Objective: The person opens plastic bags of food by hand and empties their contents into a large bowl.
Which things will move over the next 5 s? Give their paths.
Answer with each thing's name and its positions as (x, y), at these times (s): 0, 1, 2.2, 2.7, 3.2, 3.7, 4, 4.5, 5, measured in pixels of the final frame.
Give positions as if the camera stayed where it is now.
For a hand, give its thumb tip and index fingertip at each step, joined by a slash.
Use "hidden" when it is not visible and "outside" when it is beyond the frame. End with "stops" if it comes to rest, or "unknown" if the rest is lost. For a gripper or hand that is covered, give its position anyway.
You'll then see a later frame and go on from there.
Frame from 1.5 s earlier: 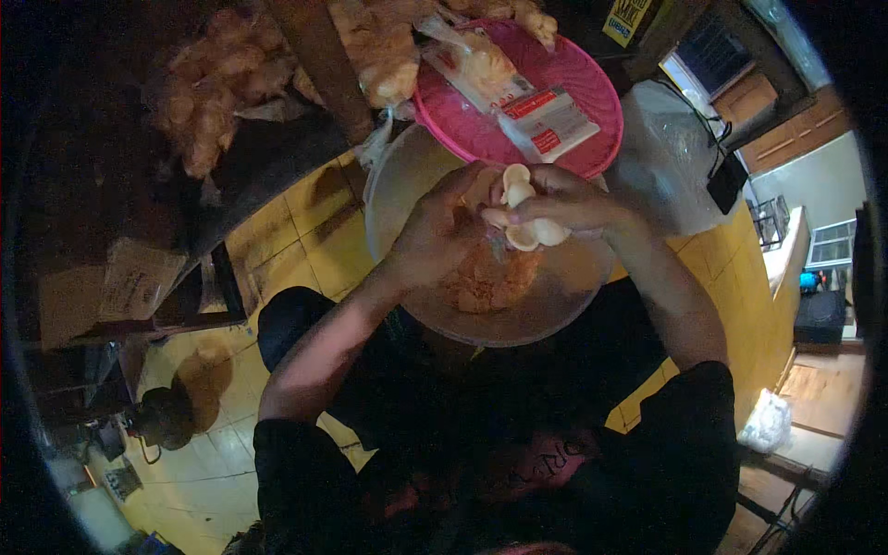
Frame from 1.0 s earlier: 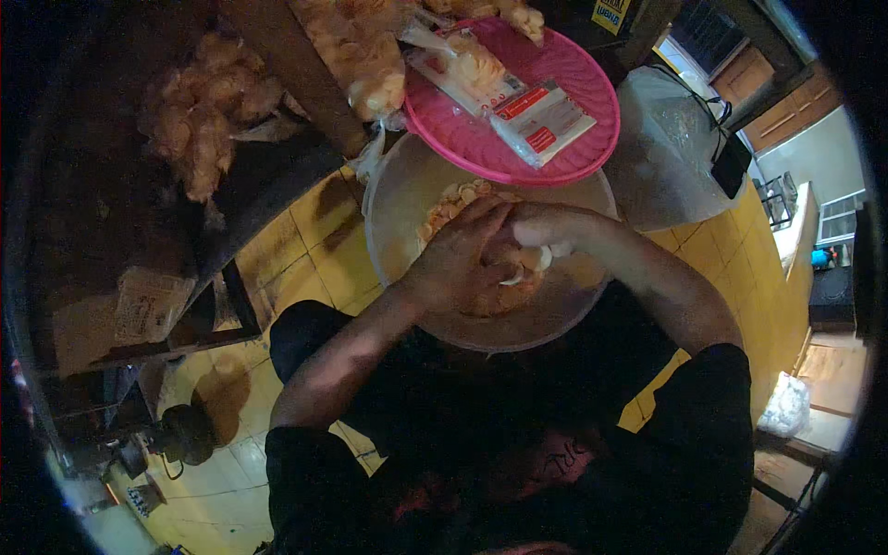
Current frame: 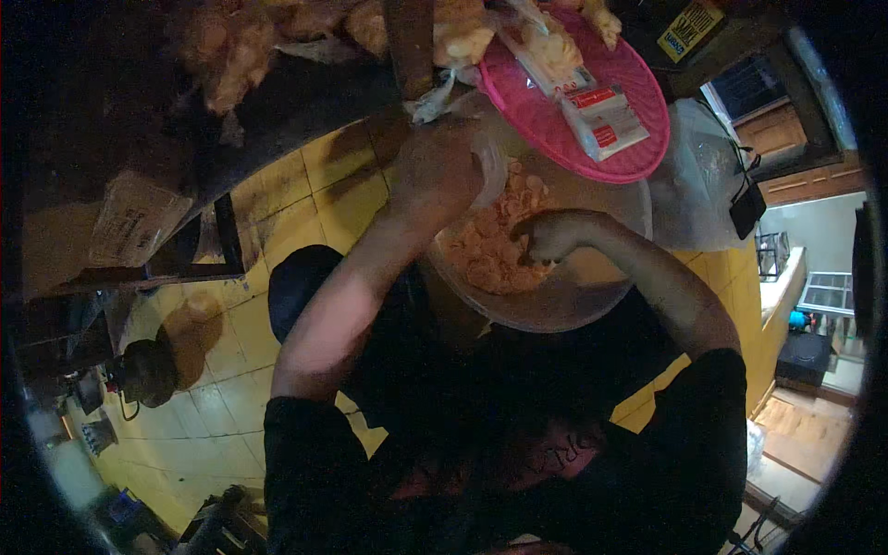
clear plastic bag: (486, 173) (499, 182) (517, 192) (540, 181) (542, 227) (534, 218) (584, 167) (471, 123) (484, 90)
handful of round crackers: hidden (539, 258) (543, 160) (547, 174) hidden hidden hidden hidden hidden
left hand: (464, 158)/(474, 128) (488, 166)/(493, 138) (519, 192)/(519, 149) (530, 157)/(528, 131) (559, 215)/(557, 195) (550, 203)/(545, 188) (551, 201)/(525, 152) (515, 138)/(550, 157) (514, 132)/(537, 151)
right hand: (527, 264)/(517, 240) (531, 272)/(527, 268) (531, 166)/(527, 147) (545, 172)/(556, 112) (550, 155)/(554, 99) (537, 167)/(524, 127) (588, 132)/(575, 128) (545, 232)/(537, 193) (621, 179)/(622, 167)

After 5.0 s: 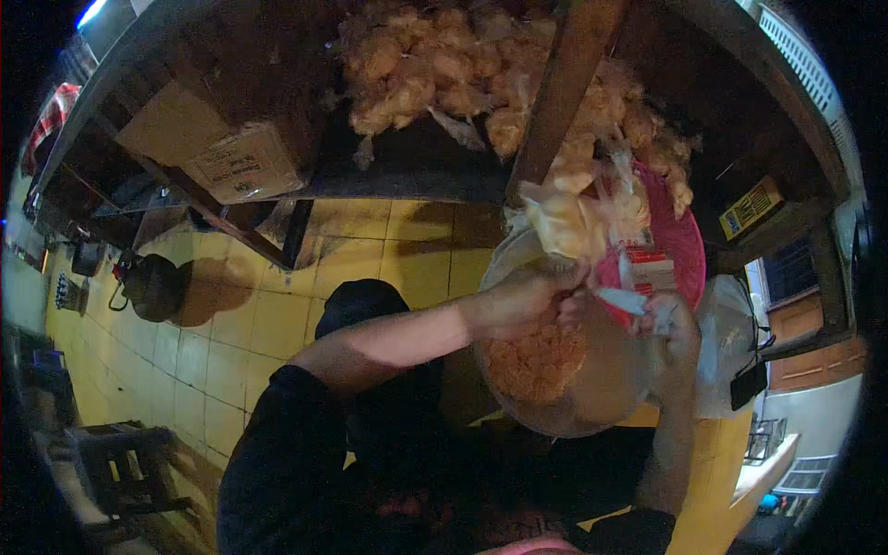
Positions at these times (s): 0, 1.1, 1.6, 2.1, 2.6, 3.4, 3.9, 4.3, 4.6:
clear plastic bag: (566, 225) (576, 329) (580, 345) (583, 325) (574, 337) (563, 319) (577, 355) (462, 148) hidden
left hand: (575, 262)/(586, 282) (596, 313)/(595, 301) (589, 320)/(596, 296) (587, 323)/(593, 302) (573, 315)/(580, 297) (569, 303)/(589, 293) (574, 344)/(580, 334) (422, 156)/(427, 140) (531, 210)/(547, 181)
right hand: (638, 322)/(643, 314) (603, 306)/(609, 295) (596, 311)/(609, 295) (610, 300)/(620, 282) (589, 325)/(599, 286) (584, 315)/(591, 309) (630, 296)/(611, 310) (649, 288)/(649, 274) (634, 285)/(638, 276)

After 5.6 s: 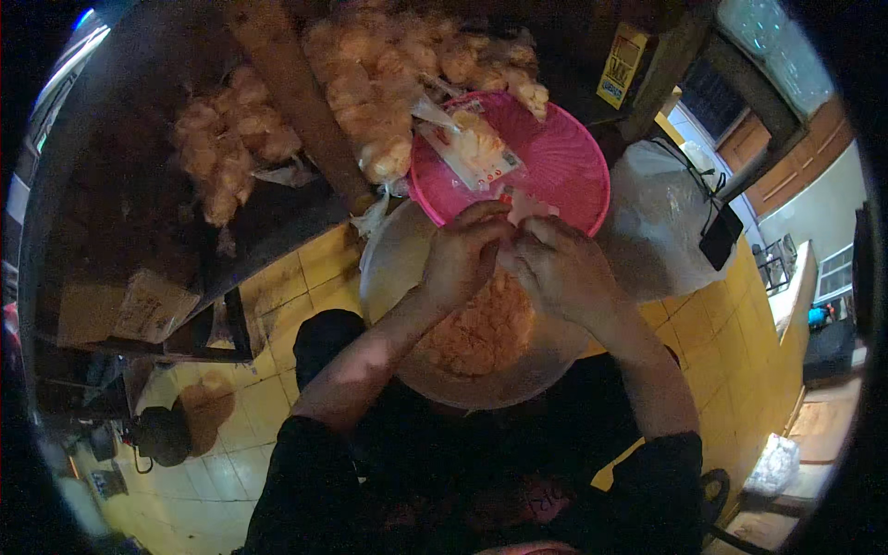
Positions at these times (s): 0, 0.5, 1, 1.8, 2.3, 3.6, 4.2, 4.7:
red and white pack of plastic bags: (522, 222) (523, 214) (528, 211) (508, 202) hidden (531, 205) stops
clear plastic bag: hidden hidden hidden (493, 244) (521, 246) (385, 211) (380, 227) (394, 263)
left hand: (495, 234)/(510, 226) (510, 248)/(519, 237) (507, 237)/(512, 224) (507, 233)/(505, 219) (416, 196)/(468, 184) (487, 270)/(465, 258) (453, 257)/(450, 263) (379, 228)/(385, 215)
right hand: (527, 259)/(516, 246) (542, 250)/(537, 231) (522, 256)/(526, 231) (540, 245)/(539, 241) (568, 181)/(559, 185) (466, 228)/(464, 240) (455, 231)/(466, 239) (467, 235)/(496, 244)

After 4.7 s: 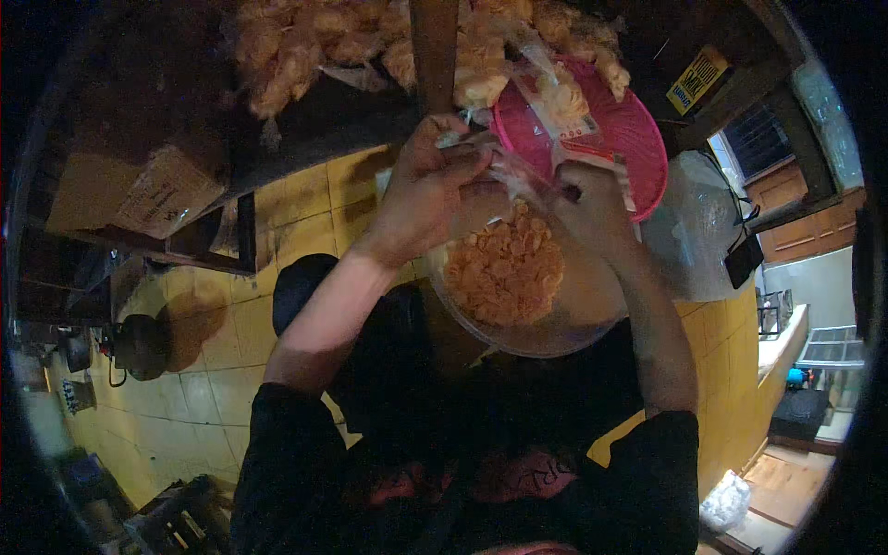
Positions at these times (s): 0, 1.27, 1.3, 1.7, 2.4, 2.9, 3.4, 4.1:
clear plastic bag: (472, 187) (487, 190) (489, 187) (444, 183) (458, 218) (504, 256) (495, 242) (492, 227)
handful of round crackers: hidden hidden hidden (556, 203) (541, 206) (523, 243) hidden hidden
left hand: (479, 145)/(485, 134) (467, 182)/(480, 180) (466, 183)/(478, 180) (500, 215)/(501, 170) (534, 245)/(540, 194) (515, 249)/(525, 214) (473, 208)/(492, 191) (472, 197)/(482, 188)
right hand: (544, 181)/(565, 198) (486, 308)/(484, 295) (492, 311)/(486, 300) (545, 215)/(538, 189) (531, 219)/(520, 191) (508, 257)/(506, 250) (548, 193)/(545, 159) (550, 198)/(545, 177)

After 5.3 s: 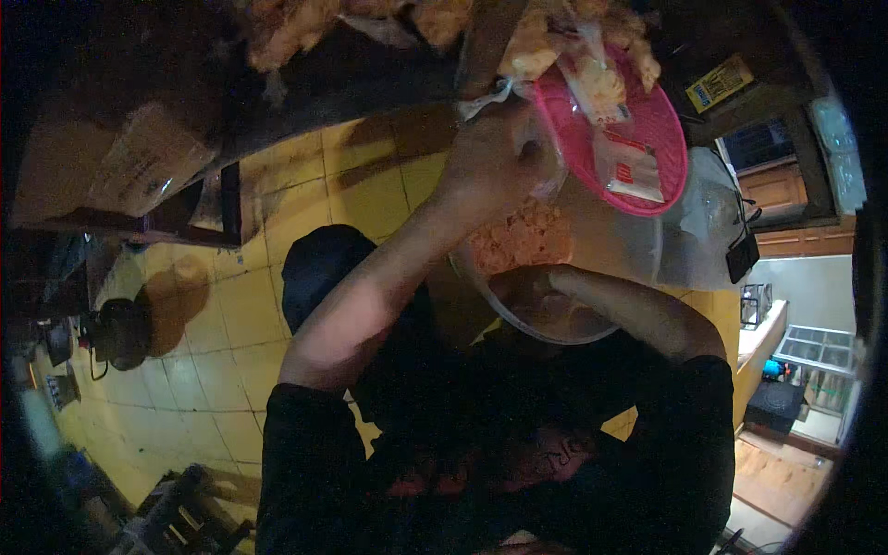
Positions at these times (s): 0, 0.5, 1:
clear plastic bag: (544, 169) (544, 216) (554, 238)
handful of round crackers: hidden (591, 204) (555, 195)
left hand: (539, 148)/(537, 110) (544, 203)/(558, 155) (565, 215)/(565, 174)
right hand: (526, 286)/(500, 278) (598, 213)/(564, 188) (559, 218)/(555, 179)

